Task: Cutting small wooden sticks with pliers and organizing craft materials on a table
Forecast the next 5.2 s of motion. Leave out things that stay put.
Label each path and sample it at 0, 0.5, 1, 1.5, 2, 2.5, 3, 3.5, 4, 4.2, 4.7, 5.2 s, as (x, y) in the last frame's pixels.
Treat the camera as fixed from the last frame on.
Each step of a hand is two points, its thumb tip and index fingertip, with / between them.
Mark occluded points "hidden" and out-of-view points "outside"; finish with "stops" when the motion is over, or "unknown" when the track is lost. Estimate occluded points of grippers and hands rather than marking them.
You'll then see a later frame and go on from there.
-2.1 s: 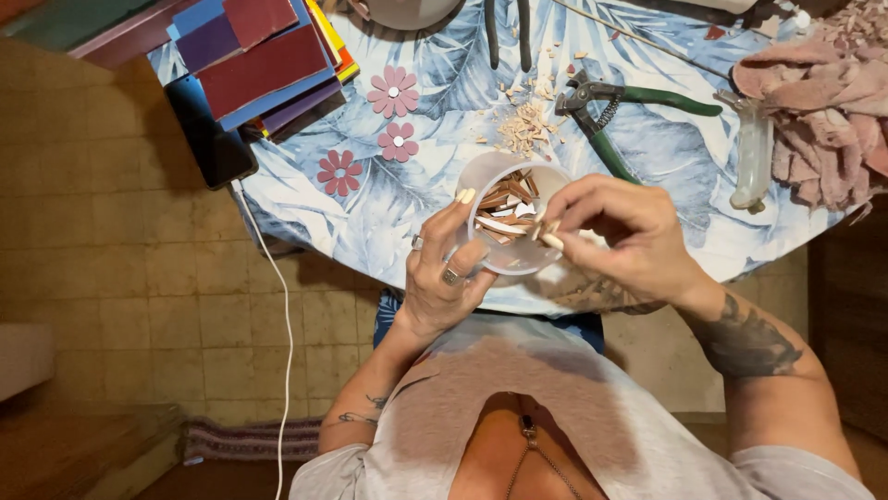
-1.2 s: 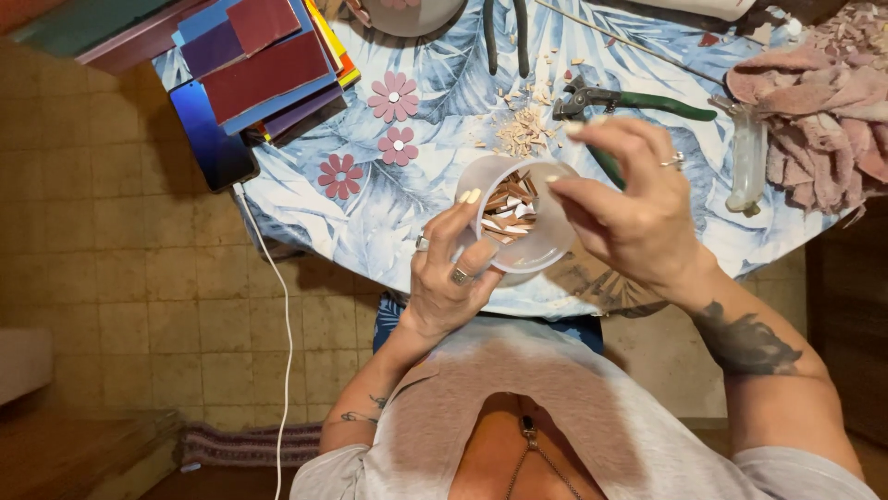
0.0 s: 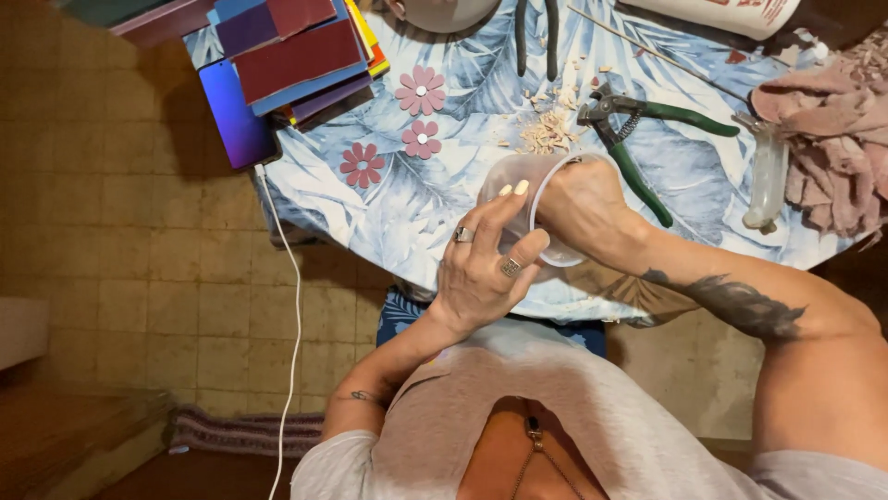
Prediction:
translucent plastic tub of craft pieces: (534, 203) (542, 203) (491, 103) hidden hidden hidden hidden hidden hidden hidden hidden hidden
green-handled cutting pliers: (631, 125) (631, 125) (631, 125) (631, 125) (631, 125) (631, 125) (669, 104) (692, 106) (662, 130) (665, 152) (651, 143) (646, 141)
small white-faced craft piece: hidden (546, 194) (652, 231) (615, 238) (623, 206) (520, 217) (500, 191) (499, 188) (534, 180) hidden hidden hidden
left hand: (537, 242)/(545, 233) (534, 237)/(528, 227) (473, 160)/(423, 138) outside outside (515, 203)/(530, 202) (481, 181)/(506, 176) (501, 190)/(503, 182) (532, 183)/(530, 168) (461, 221)/(456, 220) (402, 199)/(398, 200) (402, 196)/(398, 199)
right hand: (548, 195)/(553, 205) (560, 196)/(558, 191) (660, 231)/(645, 235) (627, 242)/(613, 243) (637, 211)/(625, 204) (565, 207)/(564, 192) (682, 138)/(701, 140) (691, 145)/(696, 131) (635, 168)/(623, 139) (622, 181)/(612, 155) (608, 176)/(608, 154) (600, 177)/(602, 155)

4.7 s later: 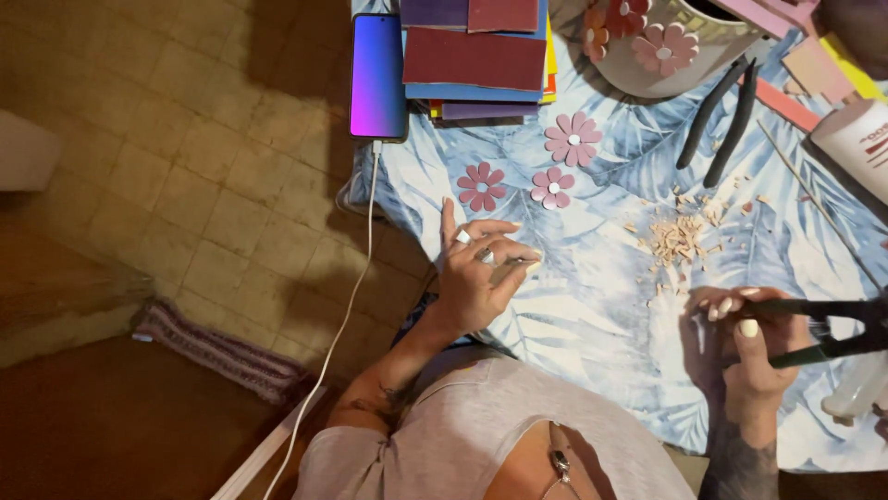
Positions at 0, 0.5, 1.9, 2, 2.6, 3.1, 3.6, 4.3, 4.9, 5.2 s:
green-handled cutting pliers: (826, 328) (827, 330) (773, 248) (766, 248) (755, 247) (760, 253) (749, 252) (750, 255) (750, 256) (737, 271)
small white-faced craft piece: hidden hidden (746, 200) (749, 216) (755, 229) (728, 216) (741, 231) (749, 242) (755, 248) (731, 266)
left hand: (535, 259)/(531, 258) (537, 256)/(532, 258) (739, 195)/(745, 181) (749, 205)/(752, 190) (756, 222)/(764, 209) (727, 211)/(726, 201) (743, 221)/(744, 210) (750, 234)/(759, 226) (756, 242)/(738, 249) (737, 256)/(724, 262)
right hand: (743, 323)/(750, 299) (739, 323)/(749, 301) (770, 289)/(796, 249) (770, 286)/(796, 249) (758, 281)/(784, 245) (767, 289)/(782, 249) (760, 292)/(775, 246) (765, 282)/(778, 251) (756, 291)/(768, 255) (752, 305)/(766, 259)

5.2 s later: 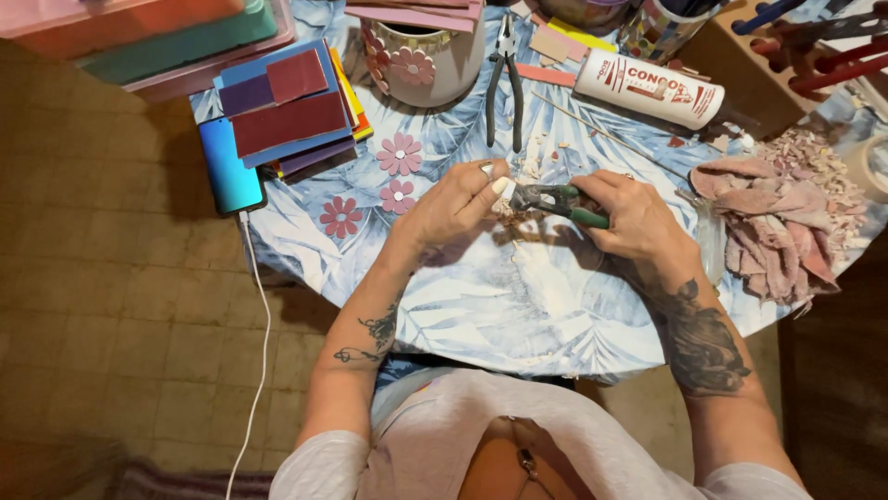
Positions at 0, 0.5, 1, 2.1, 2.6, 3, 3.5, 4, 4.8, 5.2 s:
left hand: (503, 180)/(508, 191) (499, 194)/(498, 202) (501, 188)/(496, 206) (508, 172)/(509, 192) stops

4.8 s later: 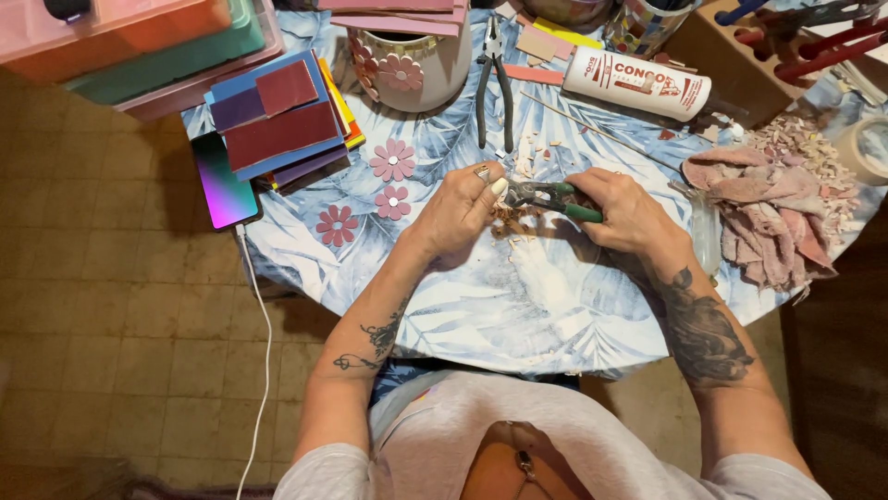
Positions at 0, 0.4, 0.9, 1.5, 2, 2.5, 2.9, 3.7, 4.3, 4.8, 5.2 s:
right hand: (574, 217)/(562, 185) (576, 218)/(560, 184) (575, 216)/(563, 187) (575, 213)/(568, 194) (577, 223)/(567, 192) (578, 218)/(570, 191) (581, 212)/(573, 182) (579, 207)/(585, 194) (573, 208)/(570, 182) (574, 207)/(570, 183) (581, 211)/(578, 196)

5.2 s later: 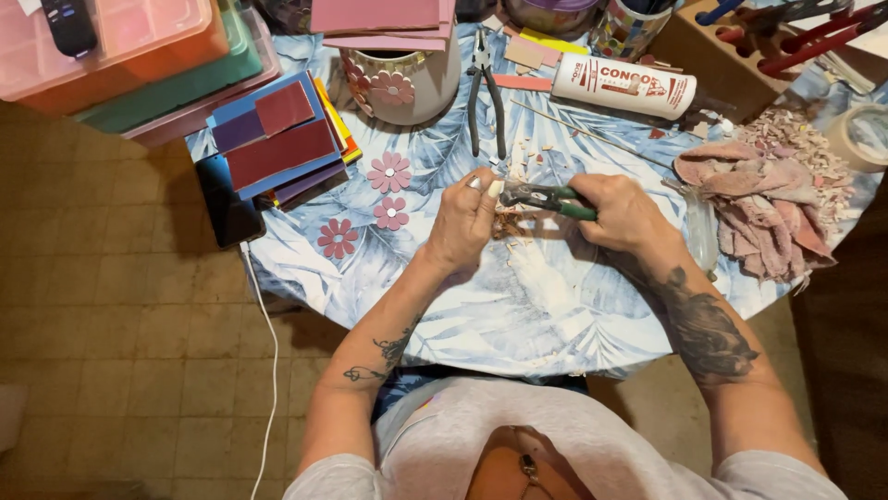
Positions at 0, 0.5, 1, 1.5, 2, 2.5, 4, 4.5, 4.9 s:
right hand: (576, 213)/(572, 198) (573, 216)/(560, 183) (569, 213)/(558, 184) (567, 210)/(561, 191) (568, 215)/(561, 194) (567, 218)/(556, 187) (568, 217)/(564, 197) (567, 217)/(560, 189) (569, 224)/(557, 196)

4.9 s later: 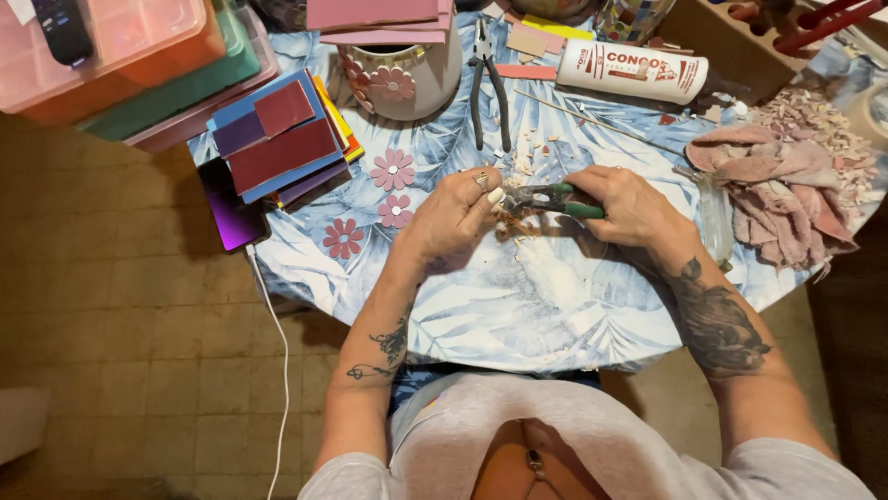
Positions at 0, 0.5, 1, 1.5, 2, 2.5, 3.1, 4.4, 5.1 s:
small white-faced craft piece: (501, 199) (501, 188) (507, 181) (508, 184) (504, 192) (504, 196) (501, 203) (506, 193) (509, 175)
left hand: (498, 191)/(495, 202) (492, 182)/(499, 195) (499, 179)/(501, 197) (498, 181)/(501, 201) (497, 185)/(495, 203) (498, 188)/(496, 205) (496, 195)/(497, 205) (499, 186)/(498, 203) (484, 166)/(498, 174)

